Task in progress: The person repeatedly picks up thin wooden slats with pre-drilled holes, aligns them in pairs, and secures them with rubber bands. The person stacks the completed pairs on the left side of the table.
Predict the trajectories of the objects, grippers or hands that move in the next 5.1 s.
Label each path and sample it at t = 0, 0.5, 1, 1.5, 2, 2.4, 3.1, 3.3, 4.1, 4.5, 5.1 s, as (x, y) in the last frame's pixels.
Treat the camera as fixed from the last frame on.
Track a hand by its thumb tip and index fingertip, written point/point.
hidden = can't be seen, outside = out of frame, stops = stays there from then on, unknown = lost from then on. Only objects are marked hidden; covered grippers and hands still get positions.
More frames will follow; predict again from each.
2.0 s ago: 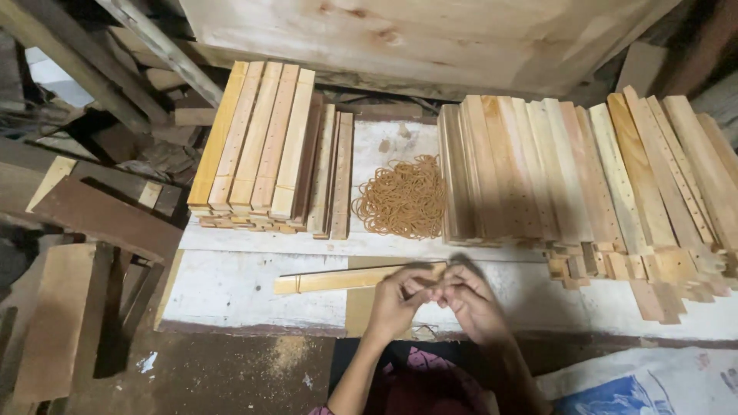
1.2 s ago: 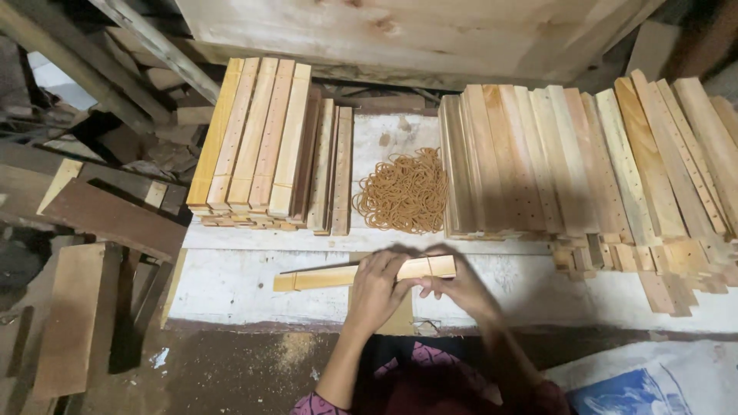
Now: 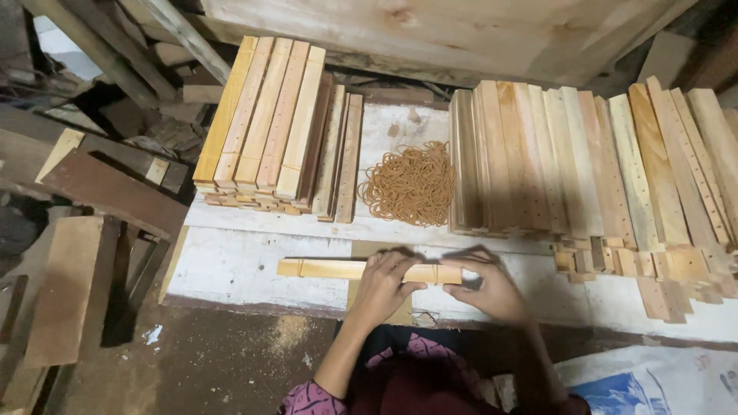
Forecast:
pair of yellowish wooden slats: (369, 271) (381, 289) (396, 216) (343, 129) (340, 130) (341, 149) stops
pair of pale wooden slats: (680, 161) (680, 161) (680, 161) (680, 161) (680, 161) (680, 161) (680, 161) (695, 158) (696, 160) (662, 152) (550, 250)
tan rubber band: (437, 273) (442, 313) hidden hidden hidden hidden hidden hidden hidden hidden hidden
left hand: (426, 290)/(420, 263) (422, 322)/(433, 291) (392, 254)/(416, 248) (347, 172)/(346, 165) (342, 169)/(345, 168) (434, 239)/(437, 222) (665, 231)/(646, 217) (661, 224)/(644, 213) (683, 216)/(642, 202) (670, 216)/(646, 206) (466, 276)/(473, 246)
right hand: (443, 288)/(440, 259) (439, 307)/(451, 309) (409, 265)/(404, 235) (348, 185)/(345, 174) (343, 182)/(343, 178) (424, 254)/(422, 233) (684, 251)/(706, 246) (686, 250)/(701, 248) (687, 224)/(696, 239) (669, 223)/(675, 243) (601, 247)/(673, 227)

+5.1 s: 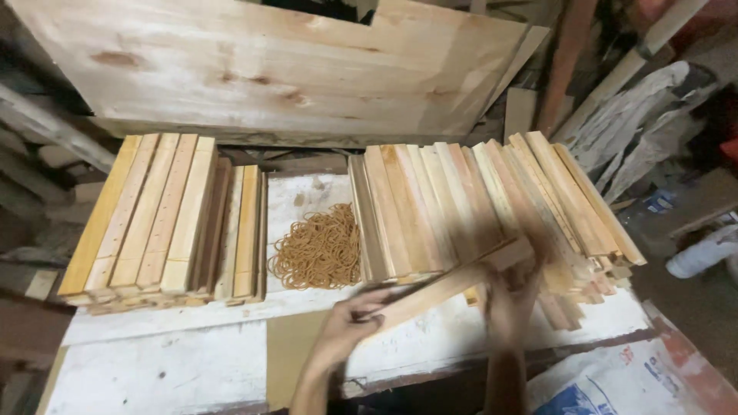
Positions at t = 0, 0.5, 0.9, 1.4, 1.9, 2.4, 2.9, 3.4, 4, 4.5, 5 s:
pair of pale wooden slats: (447, 285) (311, 329) (312, 324) (312, 327) (315, 326) (322, 320) (299, 328) (306, 330) (303, 318) (308, 332) (314, 338)
tan rubber band: hidden hidden hidden hidden hidden (323, 272) (364, 330) (392, 311) (393, 341) (403, 317) (378, 332)
left hand: (383, 326)/(387, 294) (241, 342)/(215, 343) (252, 348)/(219, 341) (249, 355)/(217, 344) (251, 355)/(219, 344) (261, 343)/(244, 327) (358, 335)/(357, 323) (366, 330)/(354, 309) (357, 315)/(344, 294) (365, 334)/(354, 311) (368, 348)/(361, 322)
right hand: (487, 274)/(536, 246) (386, 323)/(397, 303) (385, 316)/(396, 299) (383, 317)/(394, 301) (359, 292)/(359, 280) (325, 275)/(323, 269) (378, 329)/(375, 323) (385, 328)/(392, 298) (388, 365)/(391, 384) (393, 322)/(391, 303) (379, 351)/(373, 321)

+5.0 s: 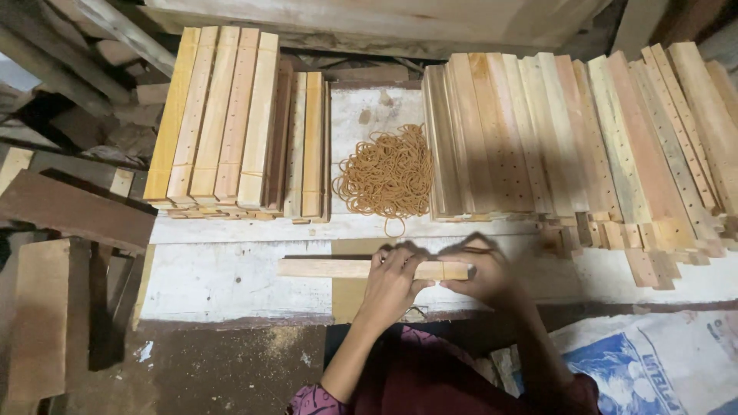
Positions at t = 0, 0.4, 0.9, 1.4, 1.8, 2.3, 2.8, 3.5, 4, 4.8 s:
pair of pale wooden slats: (376, 269) (359, 271) (361, 254) (349, 269) (399, 270) (375, 267) (365, 273) (369, 272) (362, 269) (368, 282)
tan rubber band: (443, 270) hidden hidden hidden (322, 310) (300, 281) (299, 284) (296, 281) (284, 290) (292, 287)
tan rubber band: (394, 227) (394, 227) (394, 227) (394, 227) (394, 227) (394, 227) (402, 231) (459, 253) (434, 281) (438, 279)
left hand: (431, 284)/(425, 259) (417, 284)/(407, 258) (386, 293)/(344, 265) (388, 298)/(336, 276) (390, 288)/(402, 254) (366, 280)/(380, 259) (382, 285)/(380, 262) (423, 277)/(420, 253) (419, 267)/(408, 245) (423, 291)/(420, 266)
right hand: (441, 288)/(438, 259) (415, 287)/(405, 261) (395, 284)/(390, 257) (390, 307)/(377, 276) (449, 281)/(451, 251) (445, 248)/(450, 239) (400, 237)/(405, 232) (448, 264)/(460, 242) (450, 310)/(437, 320) (450, 271)/(448, 254)

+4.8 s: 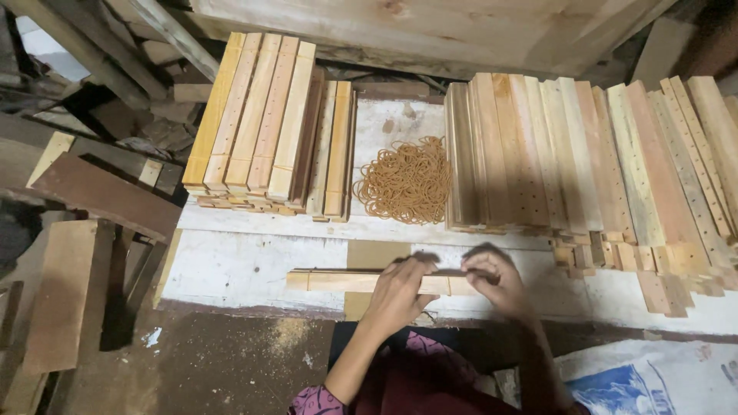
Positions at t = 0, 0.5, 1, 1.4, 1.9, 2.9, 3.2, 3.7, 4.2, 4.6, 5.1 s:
pair of pale wooden slats: (381, 282) (380, 284) (407, 264) (342, 133) (313, 120) (318, 142) stops
pair of drilled wooden slats: hidden hidden hidden hidden hidden hidden outside outside outside (722, 161) (683, 175)
tan rubber band: (308, 280) (308, 278) (362, 190) hidden hidden hidden hidden hidden hidden hidden hidden
tan rubber band: (450, 285) (446, 292) (436, 327) hidden hidden hidden hidden hidden hidden hidden hidden
left hand: (434, 295)/(433, 270) (431, 306)/(427, 282) (414, 302)/(437, 295) (341, 175)/(345, 174) (320, 153)/(325, 156) (454, 243)/(465, 226) (615, 248)/(628, 233) outside/(719, 210) outside/(734, 218) outside/(727, 209) (713, 201)/(695, 209)
right hand: (462, 278)/(461, 262) (443, 312)/(437, 285) (448, 320)/(430, 287) (347, 195)/(351, 172) (319, 179)/(319, 157) (443, 258)/(443, 233) (654, 264)/(666, 252) (735, 223)/outside outside (718, 227)/(723, 225) outside/(733, 202)

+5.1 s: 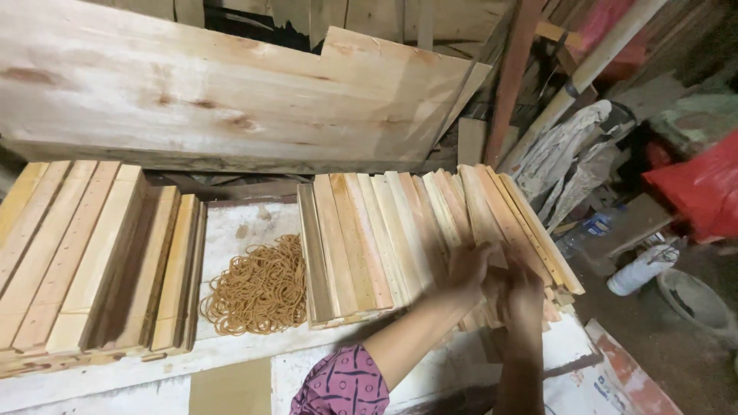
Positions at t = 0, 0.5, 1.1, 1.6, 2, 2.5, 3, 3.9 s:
pair of drilled wooden slats: (466, 231) (373, 305) (237, 381) (241, 372) (244, 371) (238, 378) (225, 382) (225, 382)
tan rubber band: hidden hidden hidden hidden hidden hidden (275, 317) (295, 347)
left hand: (495, 245)/(491, 252) (316, 355)/(315, 326) (161, 414)/(135, 414) outside/(145, 412) (172, 412)/(150, 409) (177, 411)/(141, 412) (211, 385)/(201, 370) (294, 358)/(279, 340)
right hand: (510, 259)/(505, 244) (417, 295)/(423, 264) (336, 363)/(349, 337) (339, 360)/(351, 335) (340, 355)/(355, 335) (330, 353)/(340, 333) (270, 319)/(278, 316) (311, 343)/(317, 334)

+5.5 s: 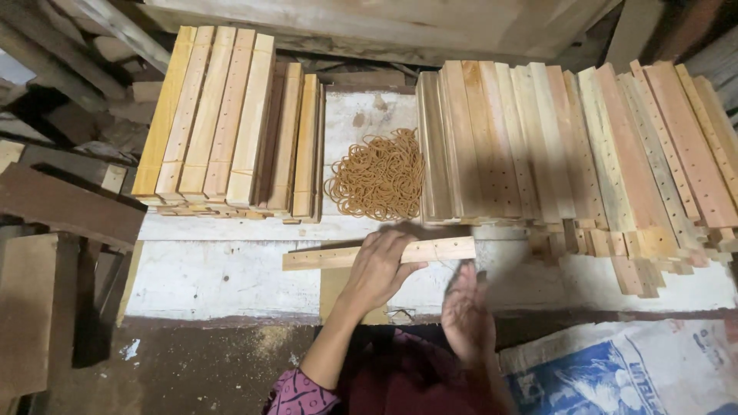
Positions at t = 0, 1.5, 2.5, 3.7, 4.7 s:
pair of drilled wooden slats: (378, 255) (368, 269) (388, 281) (366, 281) (366, 281)
tan rubber band: (441, 254) hidden hidden (310, 288) (310, 288)
tan rubber band: hidden hidden (420, 240) (417, 262) (425, 268)
left hand: (423, 261)/(412, 236) (396, 300)/(385, 280) (380, 294)/(381, 275) (417, 270)/(418, 265) (430, 283)/(417, 268)
right hand: (476, 282)/(473, 262) (409, 288)/(403, 266) (470, 258)/(482, 244) (419, 262)/(418, 253) (429, 276)/(426, 268)

